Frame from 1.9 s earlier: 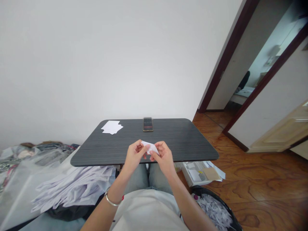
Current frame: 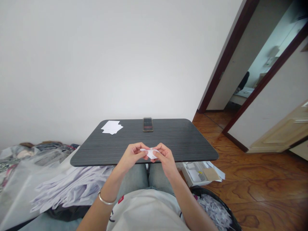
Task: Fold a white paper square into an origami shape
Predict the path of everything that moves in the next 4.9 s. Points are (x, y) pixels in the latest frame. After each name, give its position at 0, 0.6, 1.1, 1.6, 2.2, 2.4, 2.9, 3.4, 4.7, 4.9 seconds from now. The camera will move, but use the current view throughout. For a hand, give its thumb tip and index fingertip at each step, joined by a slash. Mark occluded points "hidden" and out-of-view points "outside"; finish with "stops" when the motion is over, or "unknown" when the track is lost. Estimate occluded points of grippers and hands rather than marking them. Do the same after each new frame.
left hand: (150, 152)/(150, 151) (147, 150)/(148, 149) (146, 148)/(145, 148) (145, 148)/(145, 149) (147, 147)/(147, 149) (149, 148)/(147, 153) (148, 148)/(148, 154) (145, 148)/(146, 145) (145, 147)/(144, 148) (145, 148)/(147, 149)

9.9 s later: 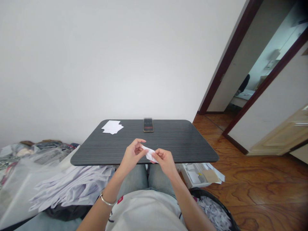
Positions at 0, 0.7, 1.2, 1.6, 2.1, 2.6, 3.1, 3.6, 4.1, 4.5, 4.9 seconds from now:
folded white origami paper: (150, 154) (150, 155) (149, 155) (149, 154) (148, 156) (150, 152) (149, 152) (152, 158) (153, 160) stops
left hand: (149, 150)/(147, 145) (151, 153)/(149, 142) (144, 148)/(146, 138) (143, 150)/(144, 148) (142, 150)/(142, 153) (146, 150)/(145, 145) (151, 153)/(148, 156) (152, 158)/(149, 162) (153, 161)/(152, 164) stops

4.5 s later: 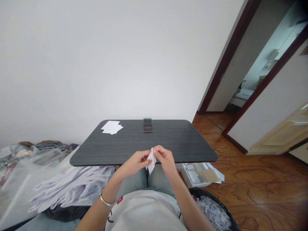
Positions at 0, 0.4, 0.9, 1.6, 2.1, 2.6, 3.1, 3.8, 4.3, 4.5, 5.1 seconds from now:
right hand: (154, 151)/(151, 154) (154, 151)/(151, 154) (154, 151)/(152, 154) (157, 149)/(156, 154) (157, 150)/(153, 152) (157, 150)/(154, 154) (158, 149)/(155, 153) (158, 150)/(155, 152) (158, 149)/(155, 148) (156, 152)/(154, 153) (156, 150)/(155, 154)

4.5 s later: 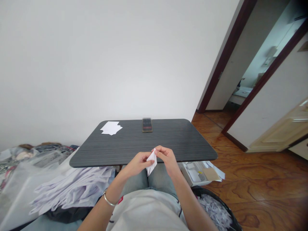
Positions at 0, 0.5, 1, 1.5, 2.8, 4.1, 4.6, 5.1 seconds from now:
folded white origami paper: (152, 162) (152, 162) (152, 155) (150, 151) (152, 153) (152, 153) (152, 153) (153, 150)
left hand: (156, 162)/(151, 165) (157, 161)/(152, 164) (156, 159)/(155, 160) (154, 154)/(152, 157) (154, 155)/(154, 159) (153, 153)/(153, 158) (151, 152)/(152, 159) (150, 152)/(152, 150)

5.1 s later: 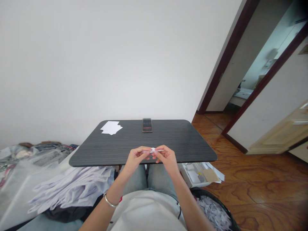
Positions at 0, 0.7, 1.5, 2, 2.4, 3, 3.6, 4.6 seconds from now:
folded white origami paper: (153, 151) (150, 149) (148, 149) (148, 147) stops
left hand: (150, 152)/(152, 151) (148, 153)/(148, 151) (150, 154)/(149, 154) (149, 151)/(148, 153) (149, 151)/(148, 153) (146, 151)/(146, 152) stops

